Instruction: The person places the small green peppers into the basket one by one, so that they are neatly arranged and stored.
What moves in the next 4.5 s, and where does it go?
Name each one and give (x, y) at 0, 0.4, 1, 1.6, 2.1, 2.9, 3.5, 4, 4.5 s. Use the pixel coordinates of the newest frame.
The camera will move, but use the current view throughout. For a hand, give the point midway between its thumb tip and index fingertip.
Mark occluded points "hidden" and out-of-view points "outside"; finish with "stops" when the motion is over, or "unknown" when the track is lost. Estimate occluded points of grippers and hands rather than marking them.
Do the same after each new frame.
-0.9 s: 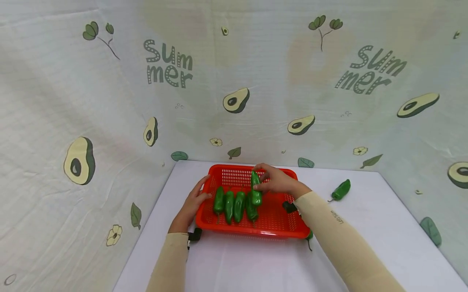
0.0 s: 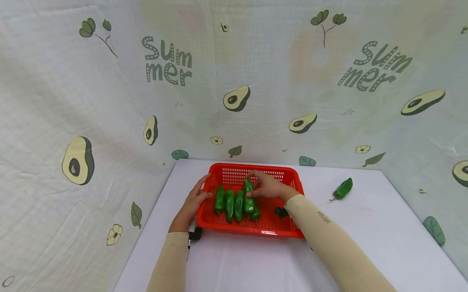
small green pepper: (255, 211) (256, 210) (260, 209) (264, 209) stops

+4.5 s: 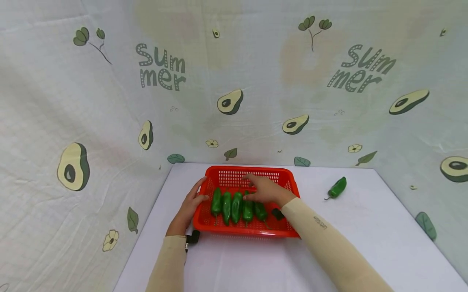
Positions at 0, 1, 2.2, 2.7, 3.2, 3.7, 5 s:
right hand: (244, 191) (286, 181) (307, 208) (306, 211) (305, 214) (306, 217) (316, 214)

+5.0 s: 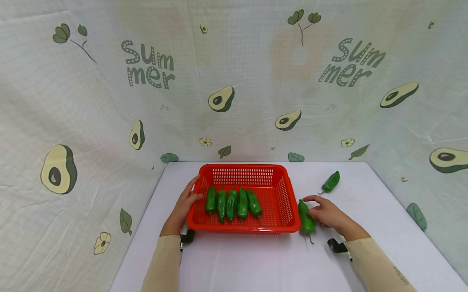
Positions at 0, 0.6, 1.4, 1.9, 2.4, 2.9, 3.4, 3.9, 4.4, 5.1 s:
small green pepper: (306, 218) (305, 221) (311, 210) (314, 190) (301, 175) (270, 173) (245, 185) (237, 189) (234, 191) (236, 195)
right hand: (310, 210) (308, 211) (311, 199) (314, 179) (303, 163) (272, 162) (246, 174) (237, 181) (234, 182) (235, 185)

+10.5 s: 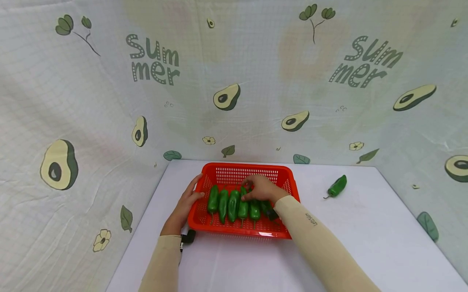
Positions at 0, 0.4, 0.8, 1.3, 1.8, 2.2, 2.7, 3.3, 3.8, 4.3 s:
small green pepper: (337, 187) (337, 187) (337, 187) (337, 187) (337, 187) (337, 187) (336, 187) (329, 188) (320, 194) (313, 200)
right hand: (242, 195) (242, 194) (242, 191) (248, 181) (291, 162) (332, 171) (352, 182) (344, 185) (327, 189) (317, 194)

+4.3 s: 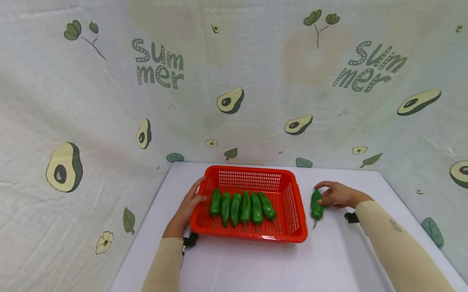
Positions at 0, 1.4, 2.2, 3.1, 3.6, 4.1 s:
small green pepper: (317, 204) (326, 202) (309, 187) (262, 184) (243, 189) (241, 191)
right hand: (320, 198) (327, 191) (310, 174) (264, 171) (248, 178) (245, 181)

